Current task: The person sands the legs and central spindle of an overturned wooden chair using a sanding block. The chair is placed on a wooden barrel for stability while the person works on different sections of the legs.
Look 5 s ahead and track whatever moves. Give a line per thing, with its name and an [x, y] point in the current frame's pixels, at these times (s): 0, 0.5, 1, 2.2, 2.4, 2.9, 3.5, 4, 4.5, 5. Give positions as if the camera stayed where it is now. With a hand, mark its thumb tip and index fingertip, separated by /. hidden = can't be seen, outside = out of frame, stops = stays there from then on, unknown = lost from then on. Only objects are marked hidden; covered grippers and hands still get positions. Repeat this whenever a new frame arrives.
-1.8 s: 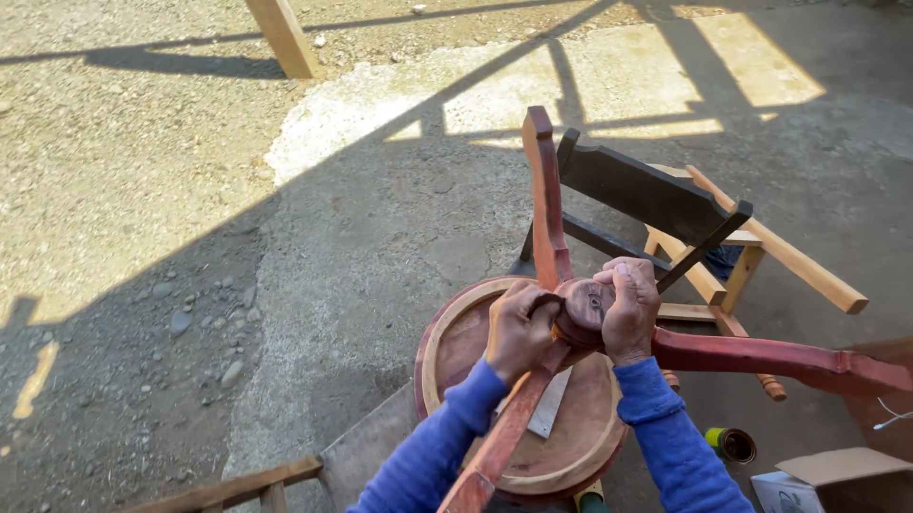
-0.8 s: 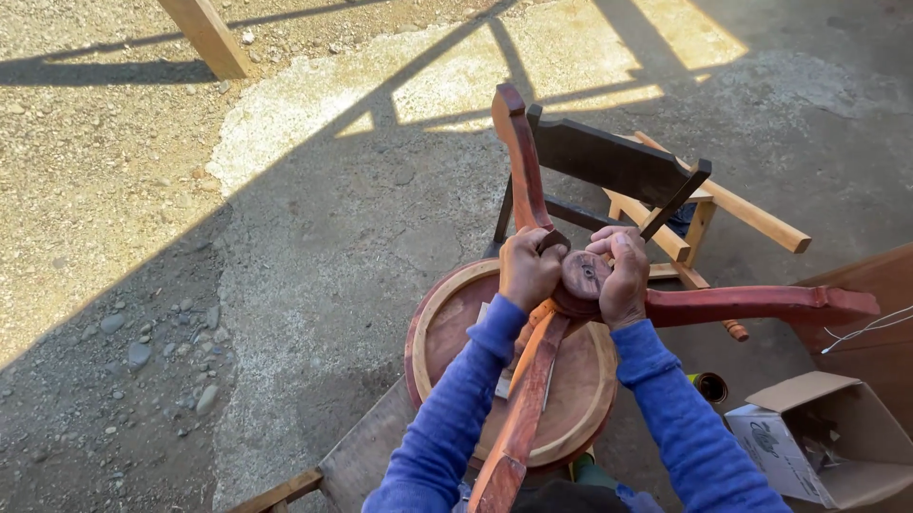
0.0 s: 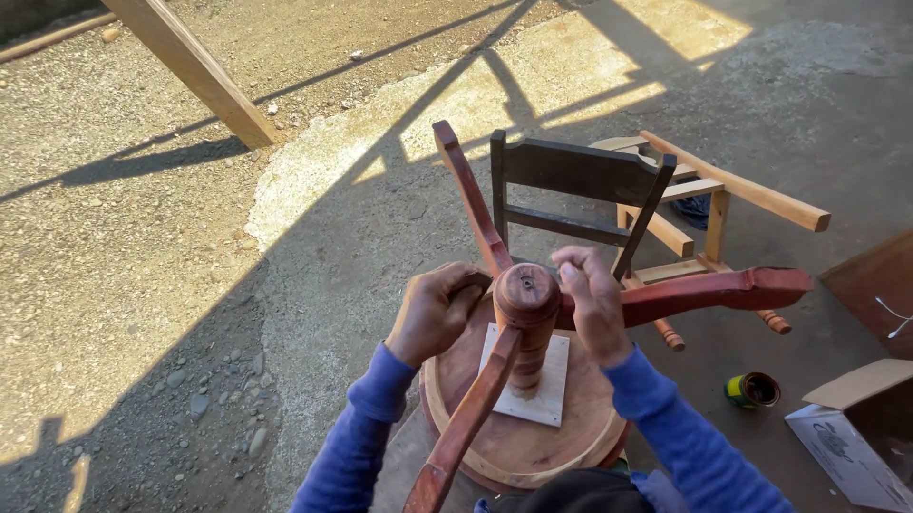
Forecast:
folded dark sandpaper: [475, 282] [524, 254] [603, 240] [716, 164] [694, 185] [634, 183] [537, 239] [517, 249] [529, 242] [531, 244]
left hand: [480, 290]/[485, 281] [527, 259]/[534, 259] [603, 248]/[607, 227] [730, 165]/[718, 140] [714, 182]/[706, 157] [548, 229]/[535, 219] [535, 260]/[526, 255] stops
right hand: [574, 268]/[563, 264] [829, 268]/[846, 259] [609, 263]/[603, 207] [708, 185]/[715, 178] [699, 206]/[702, 194] [627, 185]/[618, 177] [529, 245]/[530, 245] [518, 261]/[514, 254] [528, 256]/[527, 254] [527, 260]/[521, 254]

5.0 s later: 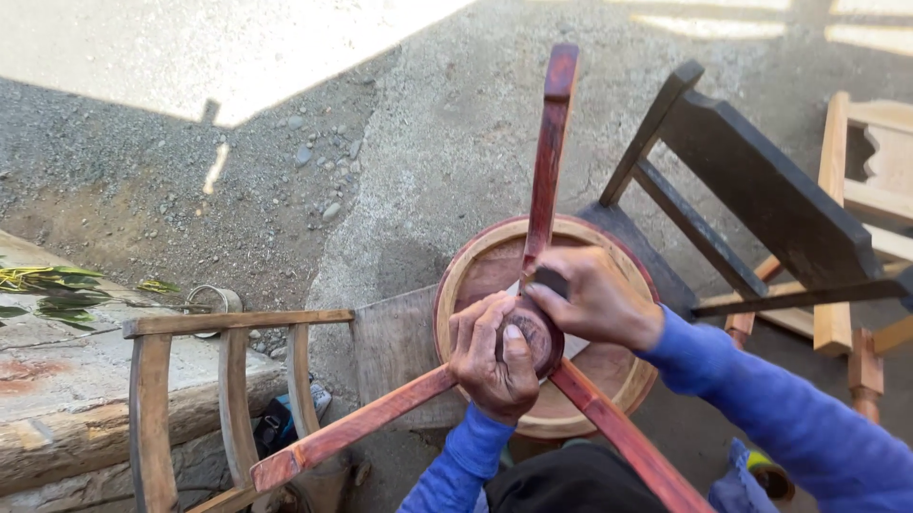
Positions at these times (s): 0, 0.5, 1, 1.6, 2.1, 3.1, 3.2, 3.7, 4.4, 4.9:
folded dark sandpaper: [549, 281] [563, 284] [578, 297] [587, 311] [570, 286] [590, 357] [572, 377] [782, 336] [564, 378] [550, 386]
left hand: [511, 330]/[507, 300] [515, 332]/[510, 302] [512, 340]/[509, 308] [513, 337]/[508, 307] [516, 343]/[512, 313] [509, 346]/[508, 309] [508, 347]/[508, 311] [458, 457]/[466, 452] [292, 372]/[326, 358] [277, 426]/[308, 416]
right hand: [529, 297]/[529, 284] [542, 290]/[551, 290] [554, 301]/[565, 297] [558, 309]/[562, 296] [551, 295]/[557, 283] [567, 366]/[569, 357] [560, 382]/[561, 372] [789, 355]/[810, 341] [557, 358]/[572, 375] [548, 364]/[555, 375]

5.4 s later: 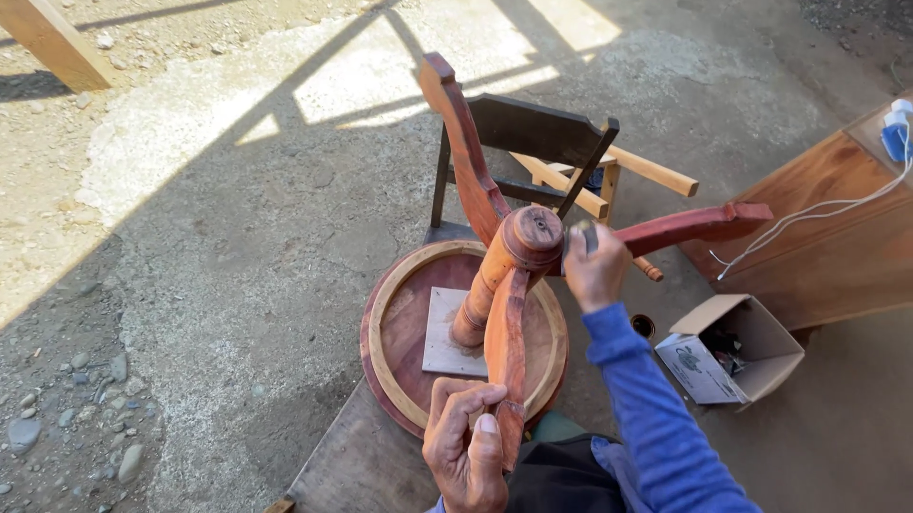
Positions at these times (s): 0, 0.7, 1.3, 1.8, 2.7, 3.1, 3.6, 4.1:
folded dark sandpaper: [586, 238] [576, 267] [553, 278] [549, 354] [597, 303] [546, 285] [580, 278] [547, 282]
left hand: [484, 418]/[496, 391] [488, 419]/[500, 391] [492, 422]/[497, 394] [598, 450]/[569, 406] [603, 288]/[584, 282] [544, 271]/[534, 275] [572, 265]/[565, 273] [544, 268]/[545, 278]
right hand: [574, 228]/[577, 237] [568, 250]/[566, 254] [541, 270]/[542, 276] [558, 353]/[565, 339] [818, 233]/[799, 218] [754, 236]/[723, 234] [774, 279]/[742, 277] [573, 211]/[550, 208]

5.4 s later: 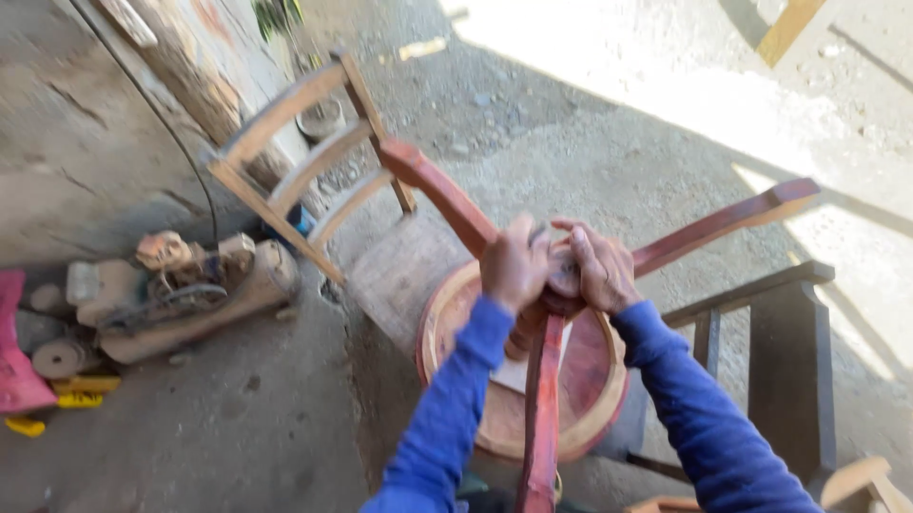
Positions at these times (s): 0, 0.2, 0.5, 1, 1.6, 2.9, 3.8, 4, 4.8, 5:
folded dark sandpaper: [535, 235] [526, 254] [523, 272] [524, 265] [503, 308] [522, 302] [531, 317] [517, 318] [519, 327] [530, 323]
left hand: [546, 238]/[533, 242] [540, 241]/[532, 247] [540, 253]/[533, 256] [539, 248]/[533, 257] [529, 298]/[528, 301] [526, 301]/[520, 299] [538, 313]/[525, 314] [535, 314]/[524, 317] [539, 320]/[525, 324] [537, 316]/[525, 315]
right hand: [579, 229]/[555, 225] [580, 228]/[559, 215] [582, 229]/[565, 211] [581, 231]/[565, 210] [578, 231]/[559, 226] [563, 248]/[552, 241] stops

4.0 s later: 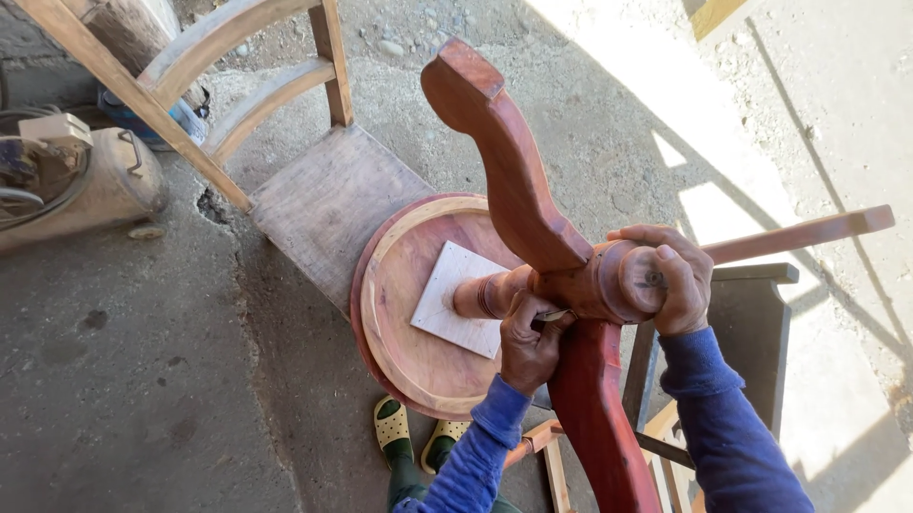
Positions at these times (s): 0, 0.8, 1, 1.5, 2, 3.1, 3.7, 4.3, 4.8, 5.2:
folded dark sandpaper: [551, 316] [543, 323] [565, 324] [541, 317] [511, 332] [552, 304] [588, 278] [579, 275] [572, 274] [551, 395]
left hand: [574, 315]/[560, 316] [569, 317]/[552, 320] [573, 315]/[561, 314] [565, 313]/[554, 315] [527, 316]/[515, 324] [551, 292]/[560, 274] [606, 268]/[595, 277] [607, 251]/[594, 261] [584, 275]/[575, 283] [548, 380]/[563, 370]
right hand: [665, 256]/[627, 235] [667, 260]/[629, 238] [667, 262]/[626, 242] [668, 259]/[626, 240] [667, 262]/[626, 241] [674, 261]/[633, 243] [677, 257]/[637, 239] [671, 264]/[634, 246] [673, 261]/[638, 246] [664, 290]/[670, 267]

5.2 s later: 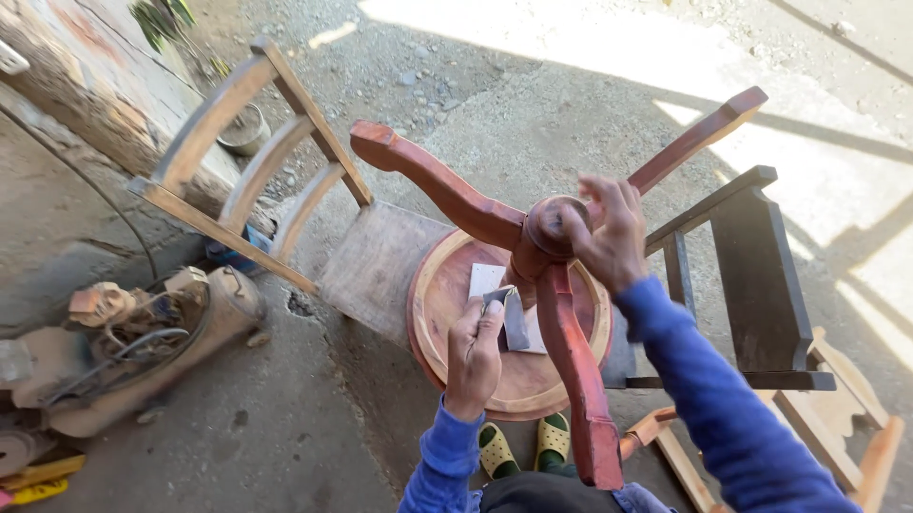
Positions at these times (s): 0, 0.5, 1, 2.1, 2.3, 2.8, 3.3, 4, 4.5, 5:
folded dark sandpaper: [506, 315] [534, 349] [574, 375] [584, 316] [618, 374] [605, 342] [583, 311] [602, 347] [620, 379] [559, 279]
left hand: [496, 302]/[514, 296] [526, 349]/[533, 314] [546, 361]/[551, 339] [595, 320]/[592, 314] [621, 372]/[628, 356] [621, 350]/[609, 340] [593, 324]/[572, 335] [614, 348]/[598, 348] [620, 382]/[625, 373] [574, 295]/[574, 280]
right hand: [570, 214]/[570, 196] [528, 399]/[544, 344] [608, 378]/[604, 359] [567, 295]/[531, 308] [561, 297]/[526, 301] [562, 294]/[520, 293] [560, 293]/[527, 296] [564, 293]/[524, 291] [553, 299]/[522, 308] [559, 296]/[528, 289]

